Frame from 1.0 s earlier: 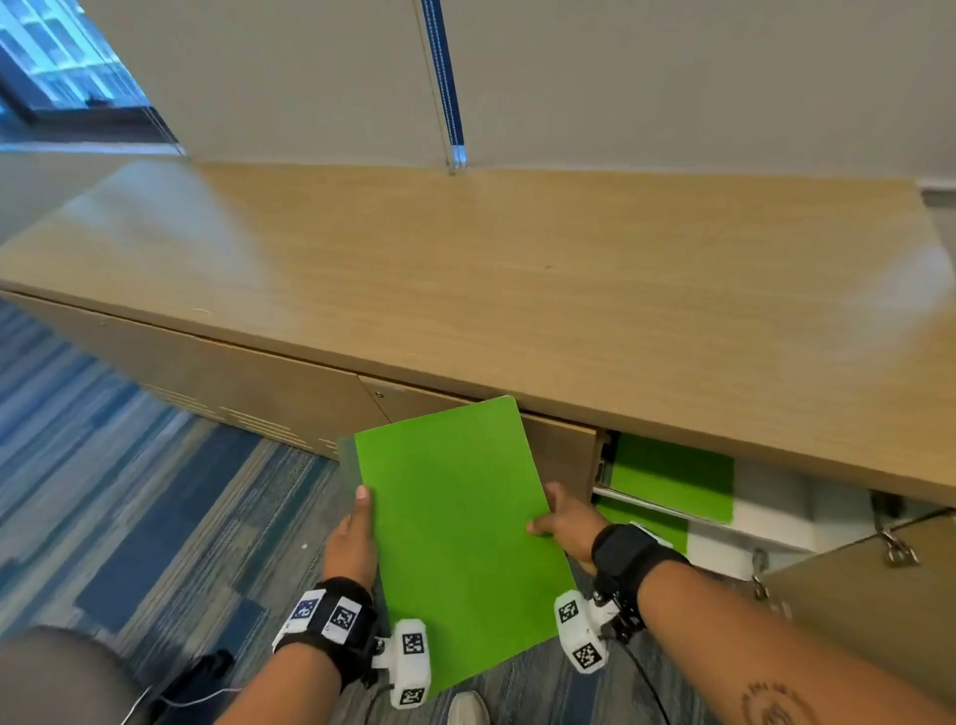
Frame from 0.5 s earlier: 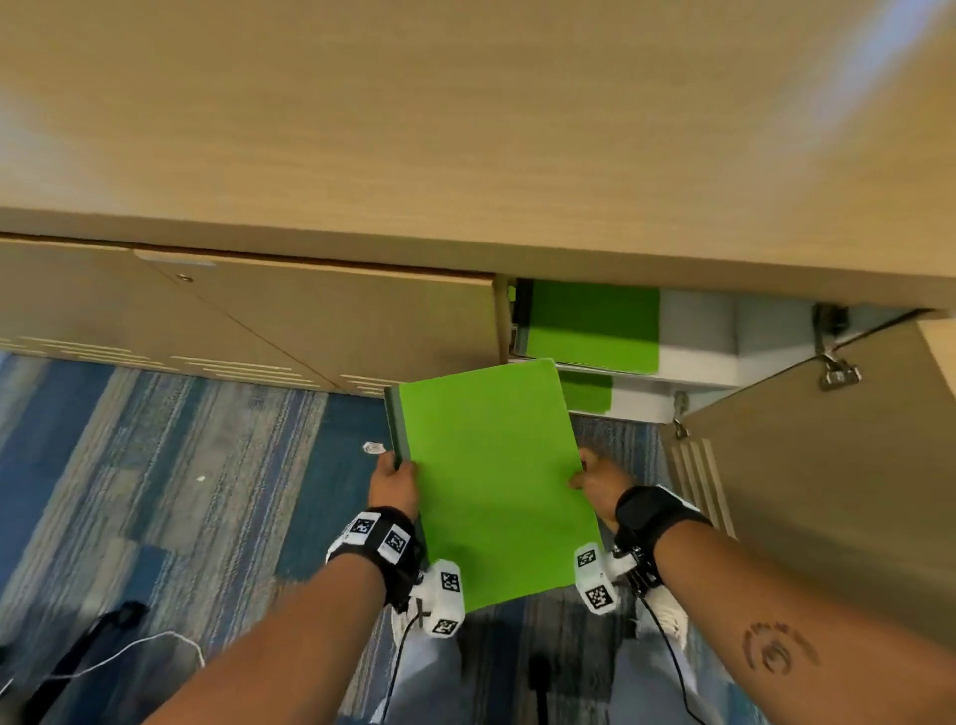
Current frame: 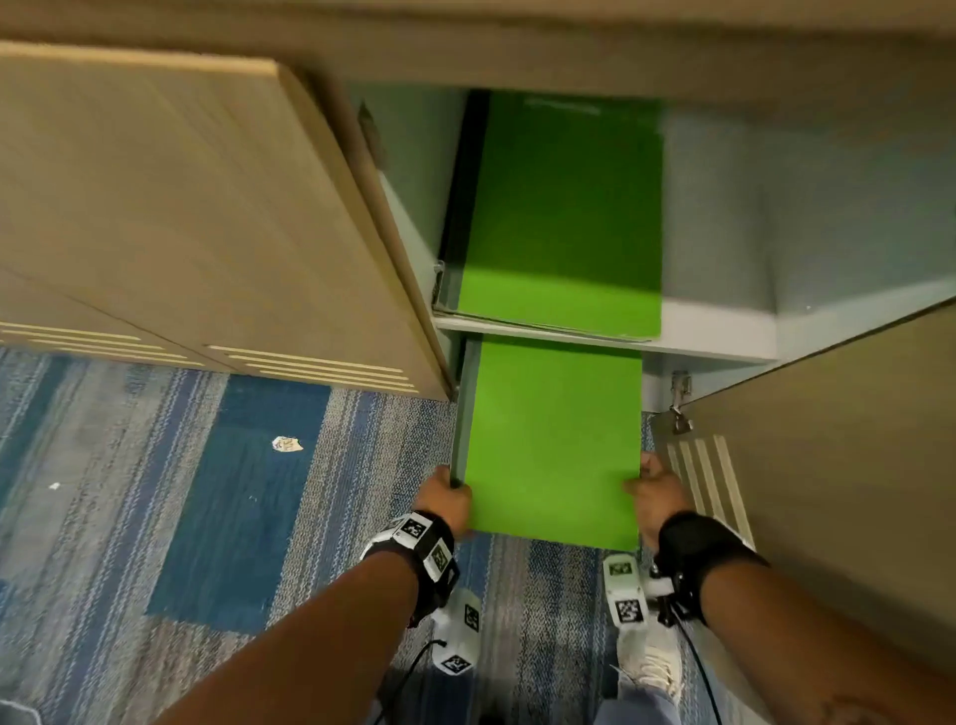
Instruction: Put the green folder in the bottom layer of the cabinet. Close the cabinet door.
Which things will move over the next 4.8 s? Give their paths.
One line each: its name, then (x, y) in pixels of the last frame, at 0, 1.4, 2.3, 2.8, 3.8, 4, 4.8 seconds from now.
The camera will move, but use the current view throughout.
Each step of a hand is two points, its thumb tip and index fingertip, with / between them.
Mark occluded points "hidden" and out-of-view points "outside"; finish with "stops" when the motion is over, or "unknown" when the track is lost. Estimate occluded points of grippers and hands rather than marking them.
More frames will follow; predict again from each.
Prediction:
green folder: (550, 438) (528, 363) (518, 364) (518, 364) (518, 364) (518, 364) hidden
wooden cabinet door: (839, 478) (839, 478) (839, 478) (839, 478) outside (899, 675) (675, 278)
left hand: (470, 492)/(471, 481) (482, 433)/(452, 409) (431, 181)/(370, 62) outside outside outside outside
right hand: (627, 496)/(618, 470) (569, 397)/(589, 376) (675, 170)/(692, 94) unknown

